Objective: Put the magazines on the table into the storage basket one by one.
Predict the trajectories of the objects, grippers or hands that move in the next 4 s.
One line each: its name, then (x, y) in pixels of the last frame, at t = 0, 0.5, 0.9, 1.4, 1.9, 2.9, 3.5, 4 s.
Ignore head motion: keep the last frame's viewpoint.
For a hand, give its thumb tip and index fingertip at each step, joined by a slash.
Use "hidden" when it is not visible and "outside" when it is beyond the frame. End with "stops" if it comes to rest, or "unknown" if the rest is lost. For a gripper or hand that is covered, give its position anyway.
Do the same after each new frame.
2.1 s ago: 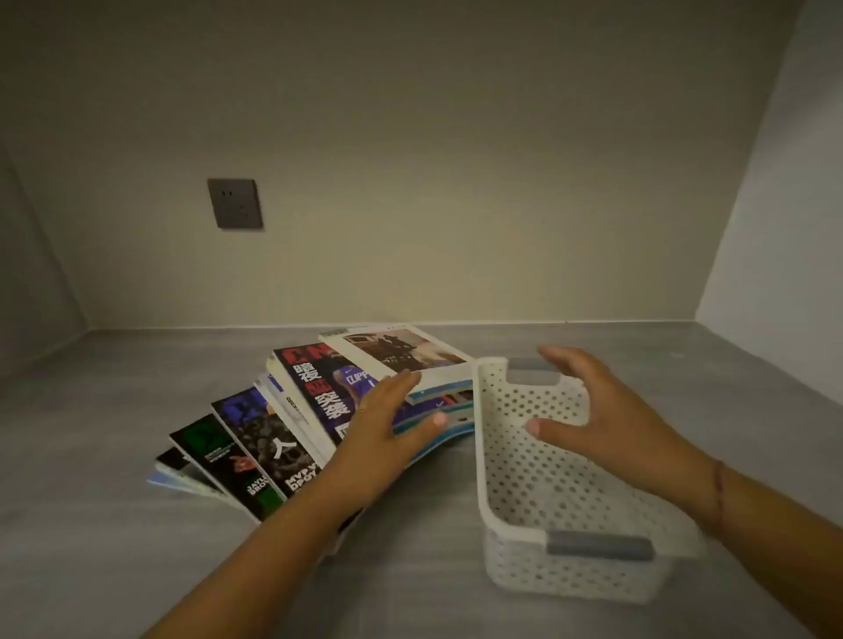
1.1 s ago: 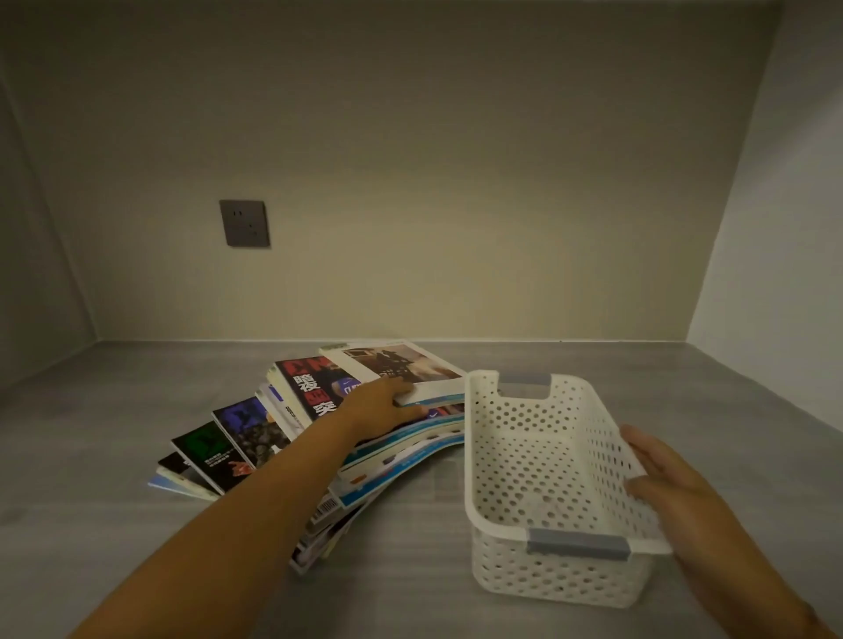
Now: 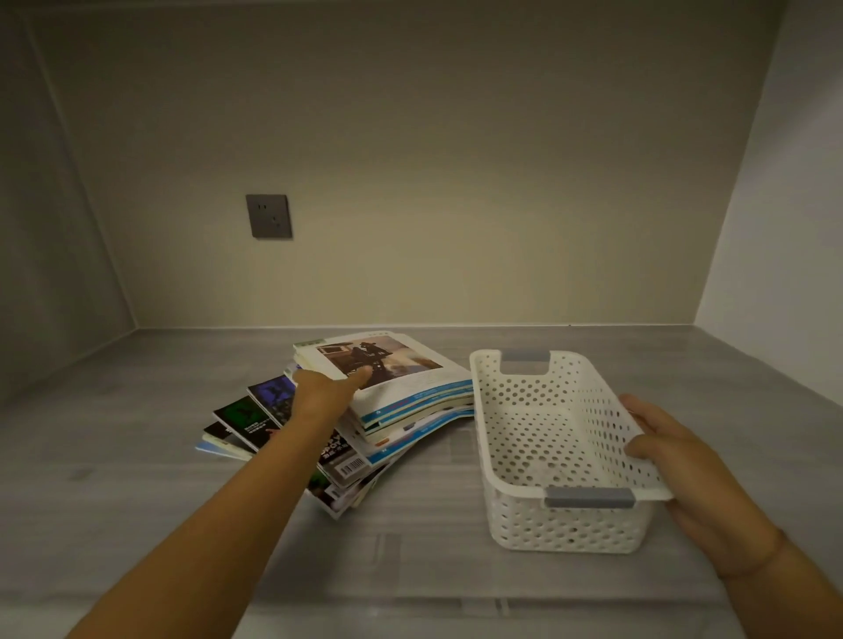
white magazine with green landscape cover: (382, 365) (373, 375) (374, 369) (379, 250) (567, 324) (647, 355) (649, 363) (606, 363)
left hand: (367, 363)/(305, 374) (354, 410)/(340, 411) (348, 372)/(338, 376) (365, 265)/(376, 284) (554, 338)/(551, 323) (609, 349)/(615, 373) (591, 351)/(587, 381) (566, 324)/(567, 343)
right hand: (624, 445)/(605, 399) (623, 445)/(610, 401) (615, 450)/(595, 412) (627, 435)/(605, 408) (631, 393)/(623, 372) (604, 431)/(612, 376) (616, 413)/(618, 385) (617, 400)/(604, 373)

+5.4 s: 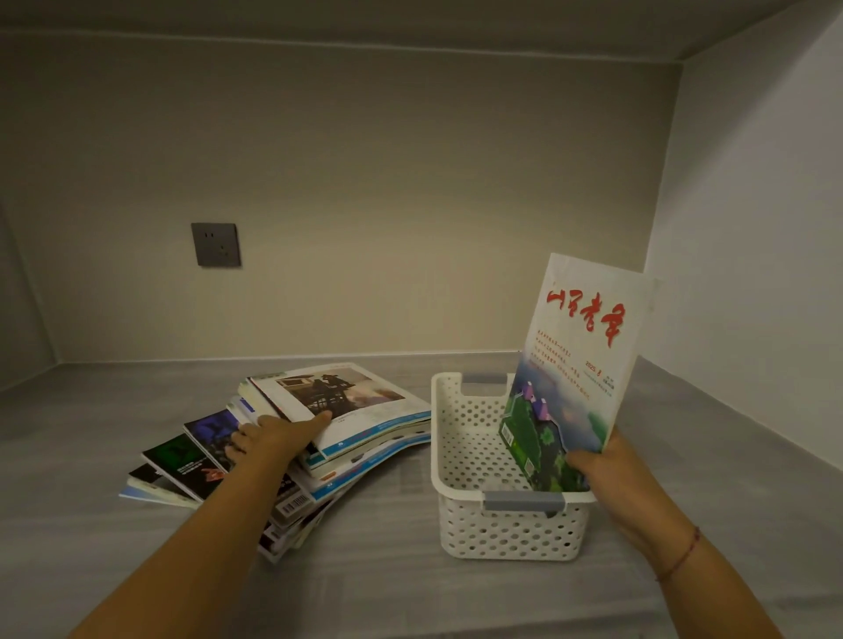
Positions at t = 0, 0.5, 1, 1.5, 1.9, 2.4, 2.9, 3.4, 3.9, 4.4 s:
white magazine with green landscape cover: (342, 398) (336, 397) (335, 309) (517, 328) (581, 385) (573, 378) stops
NBA magazine with Clippers player: (293, 416) (293, 416) (293, 416) (293, 416) (293, 416) (293, 416) (343, 405) (324, 414) (318, 428) (315, 382)
left hand: (328, 414)/(257, 420) (306, 394)/(286, 403) (322, 327)/(319, 306) (487, 365)/(486, 317) (562, 434)/(559, 387) (557, 379)/(546, 375) (335, 388)/(289, 388) (291, 427)/(265, 441) (278, 420)/(278, 435) (274, 370)/(281, 373)
right hand: (560, 442)/(561, 405) (555, 432)/(557, 397) (557, 424)/(555, 398) (565, 416)/(549, 412) (561, 409)/(551, 369) (549, 415)/(555, 381) (553, 421)/(556, 391) stops

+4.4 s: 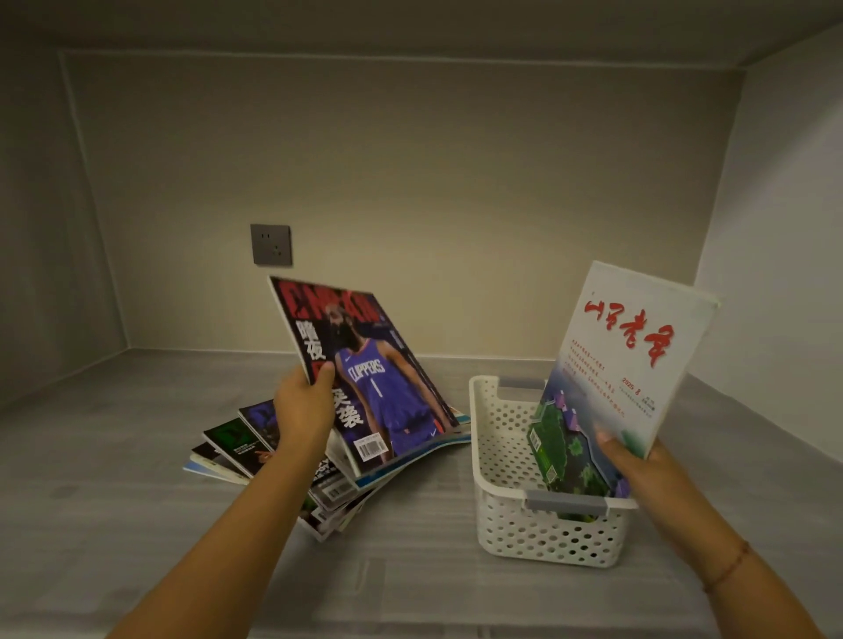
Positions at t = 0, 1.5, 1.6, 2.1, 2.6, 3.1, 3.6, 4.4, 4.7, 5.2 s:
NBA magazine with Clippers player: (366, 375) (626, 385) (629, 390) (631, 378) (637, 383) (635, 386) (636, 389) (601, 392) (610, 389) (610, 390)
white magazine with pink cover: hidden (381, 402) (381, 402) (381, 402) (381, 402) (381, 402) (384, 398) (360, 421) (372, 414) (372, 419)
left hand: (326, 363)/(331, 366) (575, 384)/(596, 413) (590, 405)/(594, 439) (610, 446)/(613, 405) (602, 378)/(610, 376) (585, 386)/(600, 420) (386, 376)/(359, 377) (330, 439)/(320, 432) (334, 423)/(324, 425) (331, 421)/(330, 422)
right hand: (596, 429)/(598, 397) (581, 445)/(585, 385) (588, 460)/(589, 385) (568, 468)/(587, 380) (570, 473)/(582, 389) (580, 434)/(592, 393) (587, 446)/(595, 411) (583, 441)/(588, 410) stops

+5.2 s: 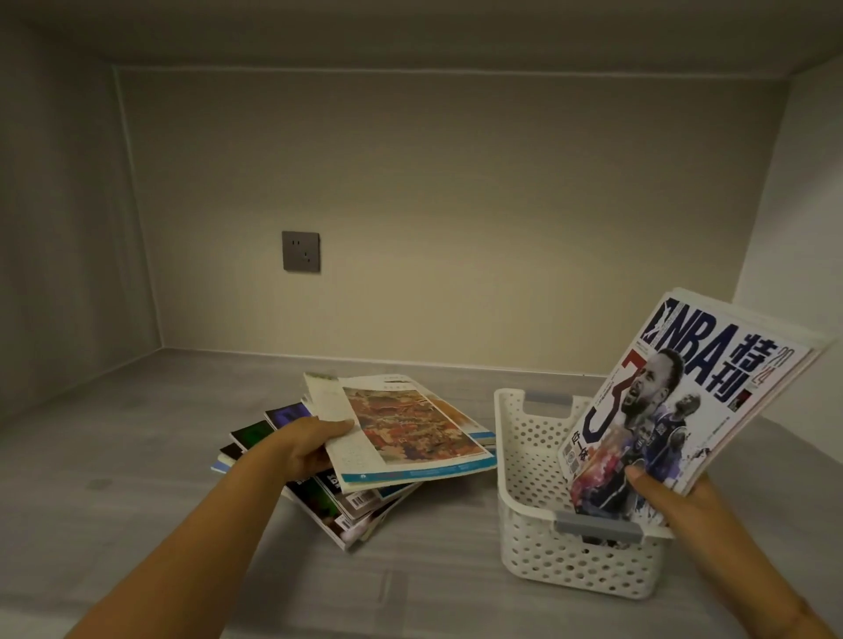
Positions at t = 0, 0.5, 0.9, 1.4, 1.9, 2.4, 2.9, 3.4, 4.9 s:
white magazine with pink cover: (398, 428) (433, 329) (582, 358) (681, 408) (671, 412) (660, 420) (654, 414) (658, 410) hidden
white magazine with brown waterfall cover: (458, 416) (458, 416) (458, 416) (458, 416) (458, 416) (397, 415) (389, 430) (397, 420) (660, 409)
left hand: (355, 428)/(354, 428) (418, 313)/(425, 317) (558, 358)/(550, 342) (625, 419)/(644, 428) (642, 411)/(637, 434) (376, 405)/(328, 406) (342, 447)/(319, 444) (367, 405)/(361, 413) (610, 398)/(642, 430)
right hand: (619, 465)/(624, 436) (617, 463)/(624, 430) (623, 460)/(629, 407) (610, 474)/(628, 403) (621, 478)/(628, 419) (620, 487)/(633, 432) (626, 488)/(633, 432) (627, 488)/(634, 438) (611, 471)/(629, 398)

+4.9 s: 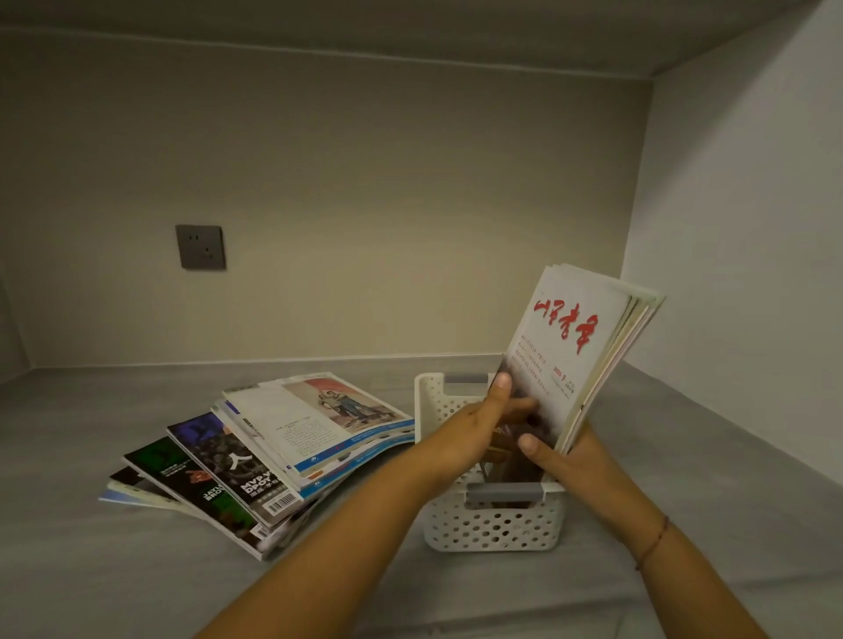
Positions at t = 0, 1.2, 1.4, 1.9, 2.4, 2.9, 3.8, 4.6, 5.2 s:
white magazine with brown waterfall cover: (553, 375) (538, 384) (543, 385) (542, 385) (541, 385) (544, 383) hidden hidden hidden
white magazine with purple cover: (319, 419) (317, 416) (315, 428) (314, 432) (306, 439) (295, 343) (537, 371) (547, 377) (517, 366)
left hand: (508, 371)/(541, 397) (306, 435)/(239, 428) (292, 454)/(237, 437) (270, 436)/(233, 440) (263, 431)/(250, 438) (265, 326)/(279, 338) (540, 416)/(538, 399) (566, 480)/(554, 399) (541, 384)/(516, 360)
right hand: (513, 437)/(529, 369) (531, 449)/(536, 394) (533, 449)/(537, 397) (529, 448)/(537, 397) (530, 446)/(539, 399) (528, 448)/(535, 401) (521, 435)/(522, 377) (517, 440)/(530, 373) (499, 438)/(514, 372)

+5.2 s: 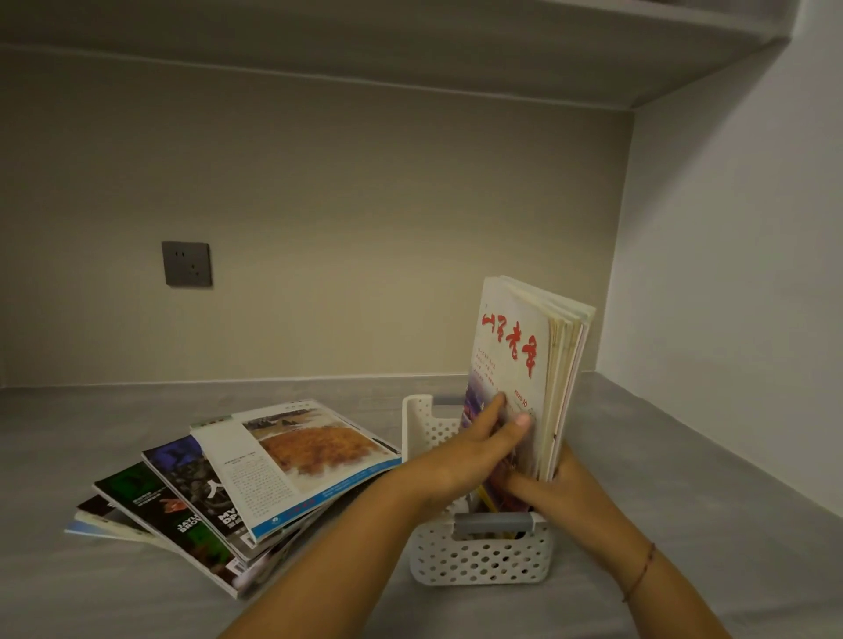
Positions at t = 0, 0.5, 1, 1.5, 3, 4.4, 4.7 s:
white magazine with purple cover: (506, 393) (525, 403) (525, 401) (524, 401) (543, 402) hidden hidden
white magazine with brown waterfall cover: (292, 458) (292, 458) (289, 464) (293, 458) (485, 385) (541, 395) (536, 401)
left hand: (530, 410)/(505, 383) (423, 385)/(416, 365) (266, 463)/(183, 468) (244, 454)/(243, 457) (473, 398)/(496, 387) (497, 330)/(516, 353) (495, 349)/(505, 378)
right hand: (488, 465)/(503, 396) (515, 472)/(520, 422) (516, 473)/(520, 427) (514, 471)/(520, 425) (498, 452)/(510, 390) (502, 473)/(516, 390) (503, 454)/(535, 374)

